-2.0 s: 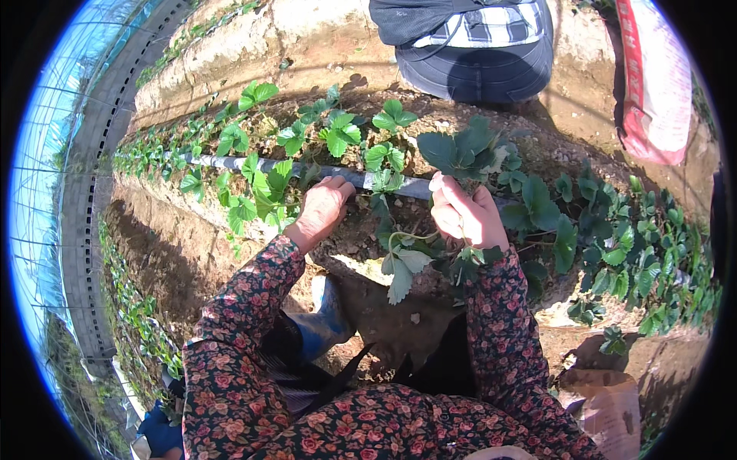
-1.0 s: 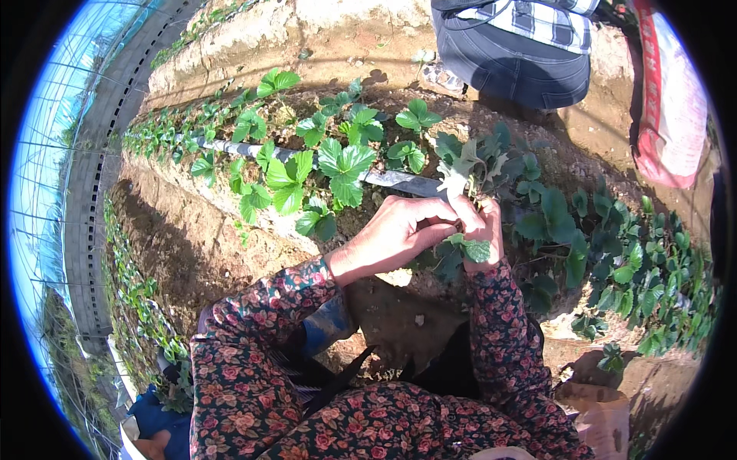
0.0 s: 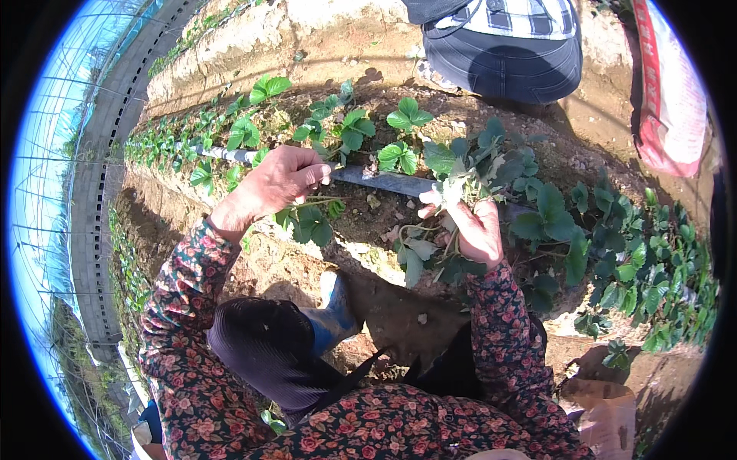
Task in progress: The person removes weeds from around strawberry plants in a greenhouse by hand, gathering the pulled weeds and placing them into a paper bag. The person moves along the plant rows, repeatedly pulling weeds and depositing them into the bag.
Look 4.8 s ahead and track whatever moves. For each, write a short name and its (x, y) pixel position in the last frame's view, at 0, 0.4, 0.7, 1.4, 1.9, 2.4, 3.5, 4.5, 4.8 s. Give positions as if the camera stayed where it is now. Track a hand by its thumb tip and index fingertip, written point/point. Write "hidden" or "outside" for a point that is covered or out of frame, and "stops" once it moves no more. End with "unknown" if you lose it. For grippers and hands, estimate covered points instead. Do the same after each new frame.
bunch of pulled leaves and weeds: (470, 182) (474, 184) (489, 184) (488, 174) (491, 173) (491, 172) (486, 172) (492, 171) (499, 173)
small leafy sprig: hidden hidden hidden hidden hidden hidden hidden (368, 171) (344, 122)
left hand: (331, 171)/(321, 185) (350, 214)/(338, 211) (328, 216)/(320, 211) (330, 139)/(338, 134) (345, 151)/(323, 153) (325, 148)/(323, 142) (324, 149)/(324, 151) (361, 130)/(354, 129) (333, 75)/(341, 72)
right hand: (445, 195)/(436, 185) (450, 191)/(437, 192) (479, 178)/(466, 178) (472, 177)/(460, 178) (472, 177)/(461, 183) (470, 179)/(461, 180) (460, 181)/(458, 188) (468, 178)/(459, 179) (474, 181)/(475, 195)

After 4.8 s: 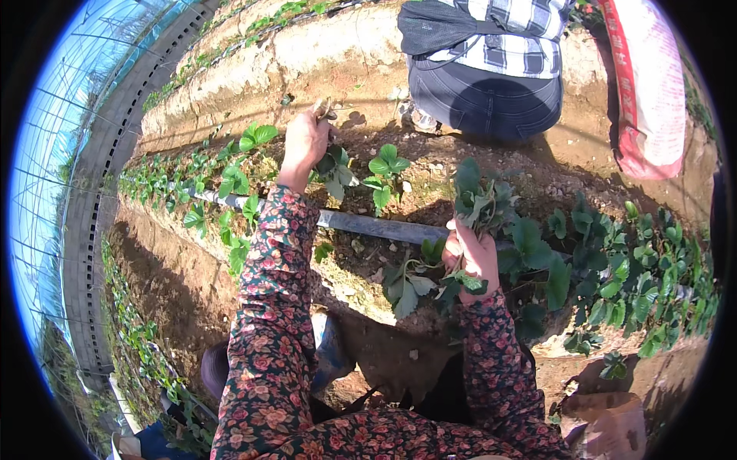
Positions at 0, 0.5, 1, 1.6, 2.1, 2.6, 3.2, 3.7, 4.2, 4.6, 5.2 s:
bunch of pulled leaves and weeds: (480, 210) (476, 210) (466, 207) (433, 258) (449, 276) (412, 290) (410, 298) (538, 302) (549, 294) (523, 280) (528, 283)
left hand: (323, 121)/(331, 118) (316, 170)/(330, 161) (313, 188)/(310, 185) (417, 257)/(415, 248) (347, 147)/(348, 143) (328, 179)/(323, 169) (338, 150)/(333, 150) (478, 211)/(470, 203) (476, 208)/(474, 201) (481, 212)/(482, 206) (454, 206)/(456, 202)
right hand: (457, 220)/(458, 233) (451, 224)/(446, 223) (447, 218)/(442, 222) (432, 234)/(397, 228) (416, 290)/(431, 284) (382, 292)/(392, 294) (379, 297)/(375, 301) (539, 277)/(545, 262) (554, 267)/(558, 252) (523, 253)/(527, 237) (534, 256)/(539, 242)

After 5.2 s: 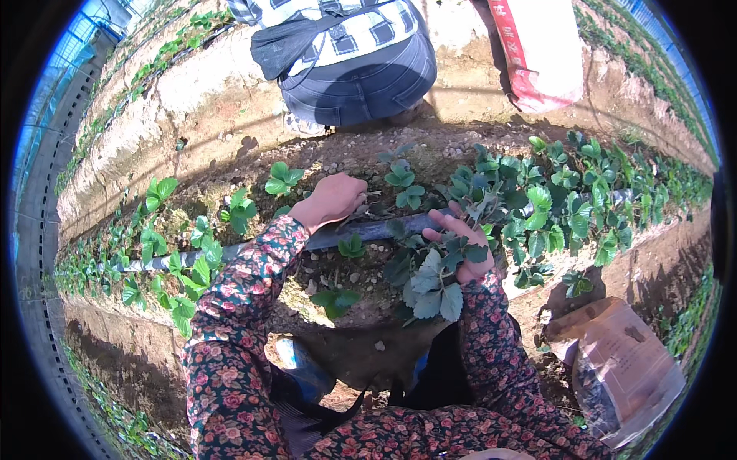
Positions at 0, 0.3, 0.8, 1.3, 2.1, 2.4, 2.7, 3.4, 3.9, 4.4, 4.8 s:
bunch of pulled leaves and weeds: (455, 244) (458, 242) (456, 242) (462, 245) (457, 250) (452, 251) (376, 279) (327, 358) (331, 371) (335, 355) (303, 359)
pale leaf with long stem: hidden hidden hidden hidden hidden hidden hidden hidden hidden (389, 294) (375, 276)
left hand: (361, 198)/(361, 194) (384, 194)/(384, 192) (387, 209)/(376, 204) (346, 206)/(343, 203) (404, 212)/(412, 205) (390, 219)/(396, 212) (349, 250)/(356, 245) (400, 244)/(403, 235) (414, 271)/(410, 269) (413, 251)/(407, 241) (396, 236)/(400, 223)
right hand: (450, 218)/(452, 204) (451, 220)/(450, 206) (448, 220)/(448, 205) (457, 223)/(456, 208) (451, 231)/(450, 217) (442, 234)/(443, 218) (358, 262)/(352, 240) (293, 370)/(291, 361) (296, 358)/(300, 359) (300, 365)/(303, 360) (314, 365)/(309, 359)

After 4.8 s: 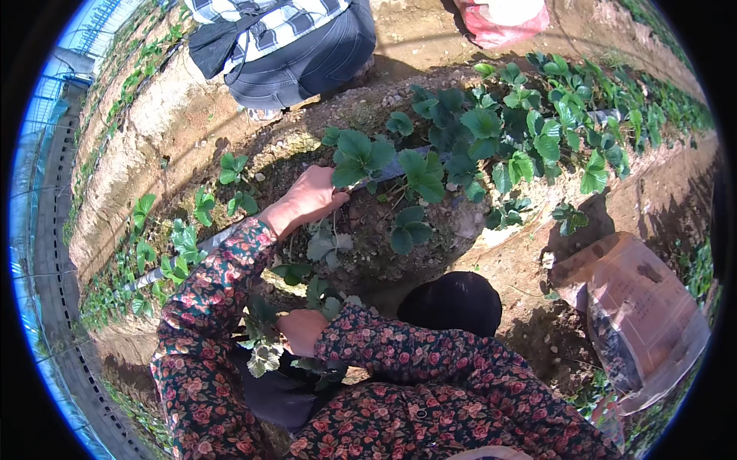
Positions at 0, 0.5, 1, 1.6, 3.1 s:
bunch of pulled leaves and weeds: (282, 333) (309, 339) (321, 330) (317, 275) (295, 327)
pale leaf with long stem: (329, 242) (347, 235) (363, 229) (268, 221) hidden
left hand: (342, 198)/(345, 184) (363, 201)/(363, 197) (391, 188)/(384, 184) (228, 177)/(234, 192) (374, 210)/(370, 210)
right hand: (292, 338)/(289, 333) (277, 338)/(280, 331) (286, 331)/(290, 327) (299, 258)/(296, 260) (269, 342)/(270, 329)

